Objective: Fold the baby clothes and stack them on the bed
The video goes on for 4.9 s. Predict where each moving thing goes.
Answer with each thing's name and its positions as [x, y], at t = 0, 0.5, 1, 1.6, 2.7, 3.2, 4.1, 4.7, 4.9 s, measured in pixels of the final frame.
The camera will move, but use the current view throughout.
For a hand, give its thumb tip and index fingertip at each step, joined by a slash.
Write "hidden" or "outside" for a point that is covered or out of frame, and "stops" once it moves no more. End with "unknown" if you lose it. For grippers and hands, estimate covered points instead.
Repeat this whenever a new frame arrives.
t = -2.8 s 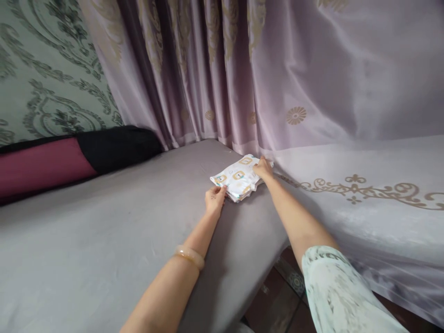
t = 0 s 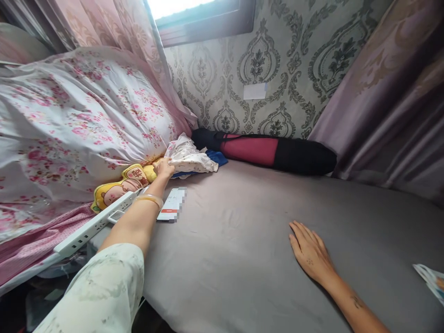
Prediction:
white patterned long-sleeved baby shirt: [193, 161] [197, 160] [229, 175] [255, 205] [282, 208] [272, 237] [262, 241] stops
left hand: [174, 167]/[172, 161] [192, 149]/[193, 151] [236, 151]/[234, 155] [268, 175]/[271, 184] [252, 205]/[256, 202] [247, 202]/[241, 204] [242, 212]/[239, 216] [243, 210]/[239, 212] [242, 209]/[239, 210]
right hand: [293, 236]/[289, 224] [293, 236]/[289, 224] [292, 235]/[287, 225] [267, 203]/[267, 205] [320, 186]/[317, 191] [318, 228]/[313, 238] [289, 237]/[289, 238] [296, 228]/[295, 232] [297, 223]/[294, 227]

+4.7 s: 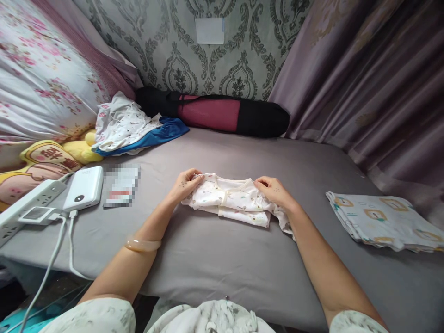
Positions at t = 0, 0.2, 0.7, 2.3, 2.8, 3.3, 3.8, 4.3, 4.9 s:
white patterned long-sleeved baby shirt: [228, 199] [228, 199] [232, 200] [251, 147] [251, 153] [239, 201] [233, 205] [231, 191] [229, 188]
left hand: [206, 177]/[203, 179] [205, 175]/[203, 178] [215, 168]/[209, 173] unknown
right hand: [255, 183]/[254, 187] [255, 179]/[253, 183] [262, 185]/[262, 188] [304, 118]/[300, 122] [318, 115]/[307, 122] [295, 154]/[294, 161] [265, 172]/[262, 175] [257, 163]/[257, 164] [251, 159]/[251, 158]

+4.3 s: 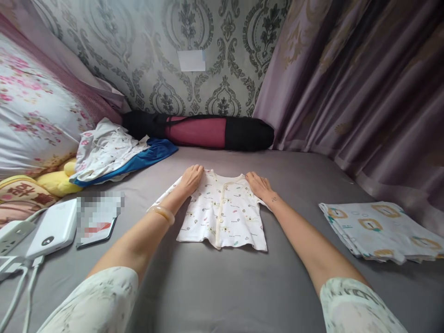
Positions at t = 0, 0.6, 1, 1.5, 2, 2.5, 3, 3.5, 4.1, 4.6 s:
white patterned long-sleeved baby shirt: [222, 211] [220, 207] [222, 204] [219, 204] stops
left hand: [200, 173]/[202, 174] [208, 171]/[205, 171] [238, 182]/[241, 178] [252, 188]/[253, 185] [254, 190]/[255, 183] [248, 188]/[253, 181] [251, 188]/[253, 181] [248, 182]/[250, 179] [238, 176]/[238, 173] [258, 190]/[258, 185]
right hand: [246, 178]/[246, 180] [240, 174]/[241, 174] [272, 183]/[273, 189] [281, 215]/[282, 205] [311, 211]/[299, 206] [295, 205]/[294, 205] [301, 196]/[300, 194] [299, 196]/[299, 193] [304, 197]/[300, 194] [259, 192]/[258, 184]

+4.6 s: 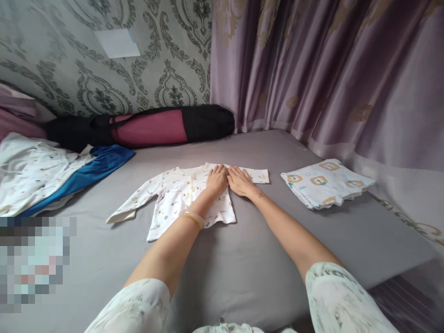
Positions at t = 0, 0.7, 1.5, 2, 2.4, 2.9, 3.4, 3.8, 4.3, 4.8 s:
left hand: [227, 175]/[228, 170] [223, 176]/[222, 170] [130, 198]/[127, 191] unknown
right hand: [229, 177]/[227, 169] [245, 173]/[244, 166] [199, 174]/[204, 165] [167, 180]/[170, 172] [161, 179]/[169, 171] unknown

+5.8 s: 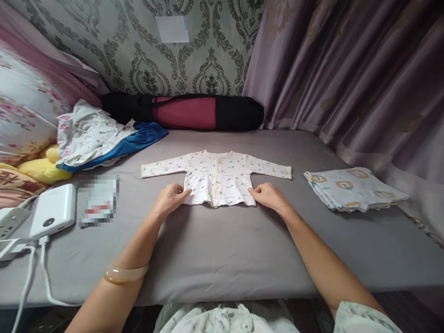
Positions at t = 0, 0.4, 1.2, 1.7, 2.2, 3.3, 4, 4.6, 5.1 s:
left hand: [192, 190]/[185, 195] [187, 193]/[180, 195] [198, 201]/[210, 193] [214, 201]/[213, 199] [216, 201]/[217, 203] [214, 206]/[221, 197] [238, 179]/[244, 180] [244, 167]/[247, 162] [251, 171]/[250, 157]
right hand: [250, 191]/[257, 201] [252, 197]/[260, 204] [233, 200]/[224, 195] [227, 192]/[224, 196] [229, 187]/[227, 192] [227, 199]/[228, 186] [273, 168]/[269, 166] [287, 166]/[286, 166] [286, 140]/[286, 145]

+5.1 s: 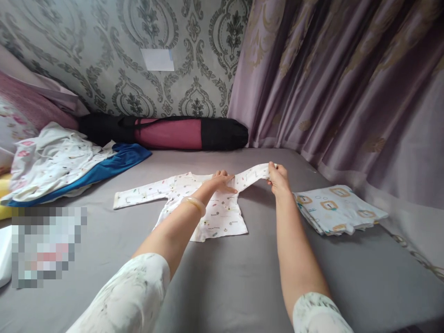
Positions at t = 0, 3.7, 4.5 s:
white patterned long-sleeved baby shirt: [201, 204] [155, 228] [203, 204]
left hand: [237, 193]/[235, 178] [89, 130]/[119, 157] [123, 193]/[121, 193]
right hand: [268, 162]/[269, 167] [190, 188]/[194, 177] [179, 184]/[187, 174]

